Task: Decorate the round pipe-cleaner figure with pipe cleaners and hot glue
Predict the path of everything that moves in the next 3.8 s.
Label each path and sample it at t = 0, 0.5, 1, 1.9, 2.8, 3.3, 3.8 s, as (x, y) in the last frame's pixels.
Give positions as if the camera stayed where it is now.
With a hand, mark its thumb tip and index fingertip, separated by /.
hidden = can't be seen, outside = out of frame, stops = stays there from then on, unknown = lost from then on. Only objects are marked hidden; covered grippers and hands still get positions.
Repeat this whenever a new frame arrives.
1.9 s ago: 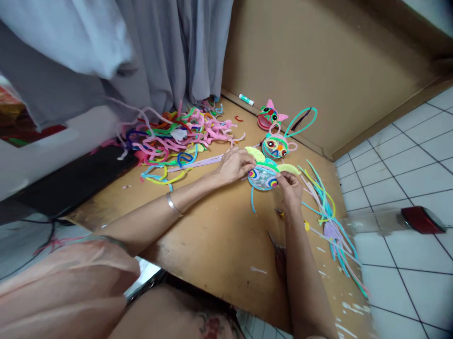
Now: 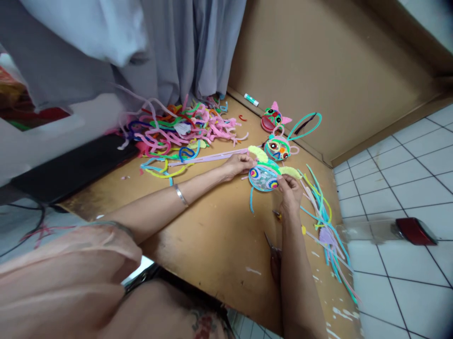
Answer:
left hand: (261, 165)/(252, 166) (263, 163)/(251, 167) (264, 165)/(251, 167) (263, 164)/(252, 167) (263, 165)/(252, 166) (262, 163)/(251, 167) (265, 174)/(256, 165)

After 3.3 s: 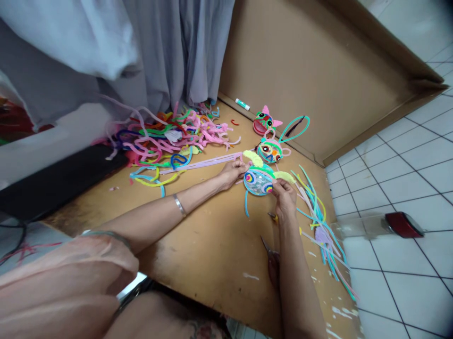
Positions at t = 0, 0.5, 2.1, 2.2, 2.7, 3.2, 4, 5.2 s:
left hand: (254, 166)/(245, 170) (259, 176)/(249, 169) (256, 167)/(248, 170) (256, 168)/(248, 171) (256, 172)/(248, 172) (257, 171)/(249, 171) (257, 170)/(249, 170) (255, 173)/(249, 170)

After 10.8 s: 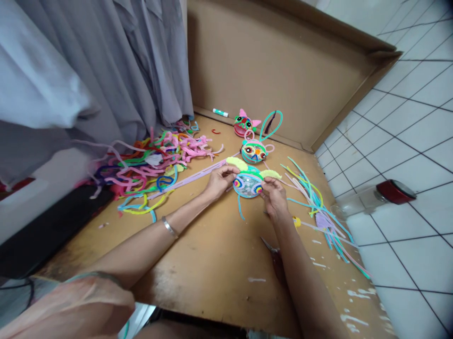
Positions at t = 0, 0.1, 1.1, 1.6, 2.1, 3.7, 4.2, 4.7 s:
light pink pipe cleaner: (250, 175) (250, 176) (251, 175) (250, 174) (251, 175) (227, 167) stops
left hand: (240, 176)/(239, 174) (240, 176)/(237, 173) (240, 176)/(235, 174) (238, 176)/(235, 174) (241, 178)/(236, 173) (239, 197)/(250, 212) (276, 305)/(292, 315) (185, 181)/(195, 191)
right hand: (261, 183)/(267, 181) (261, 183)/(269, 182) (263, 183)/(268, 181) (261, 183)/(267, 180) (260, 184)/(267, 180) (179, 210)/(178, 206) (143, 267)/(140, 249) (205, 190)/(205, 192)

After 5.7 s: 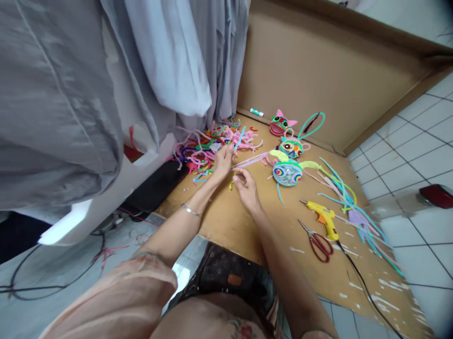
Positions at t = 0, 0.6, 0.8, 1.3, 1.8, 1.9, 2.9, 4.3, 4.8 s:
light blue pipe cleaner: (240, 138) (249, 142) (270, 165) (278, 177) (319, 178) (298, 180) (269, 168) (270, 171) (275, 175)
yellow pipe cleaner: (231, 183) (238, 187) (241, 190) stops
left hand: (235, 143)/(234, 156) (238, 149)/(242, 148) (259, 165)/(260, 165) (268, 178)/(263, 184) (241, 158)/(242, 162) (239, 158)/(243, 160) (258, 165)/(256, 169) (253, 157)/(255, 159) (262, 178)/(264, 177)
right hand: (233, 179)/(229, 172) (232, 194)/(226, 188) (266, 173)/(258, 169) (288, 172)/(280, 175) (315, 173)/(308, 181) (298, 174)/(293, 181) (282, 180)/(281, 186) (283, 178)/(281, 179) (286, 178)/(282, 180)

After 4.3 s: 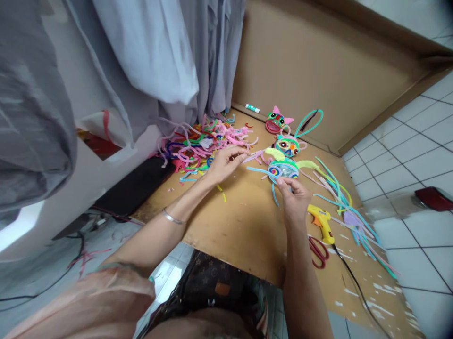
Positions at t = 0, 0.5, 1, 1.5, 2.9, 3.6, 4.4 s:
light blue pipe cleaner: (264, 171) (269, 176) (267, 177) (265, 178) (267, 179) (273, 182) (288, 164)
left hand: (246, 156)/(248, 158) (256, 179)/(258, 178) (251, 171)/(252, 174) (251, 172)/(249, 176) (253, 177)/(248, 182) (261, 180)/(254, 182) (276, 164)/(274, 166)
right hand: (278, 180)/(276, 181) (282, 179)/(277, 181) (279, 181)/(276, 183) (278, 180)/(275, 182) (280, 180)/(277, 182) (290, 183)/(285, 186) (302, 171)/(298, 172)

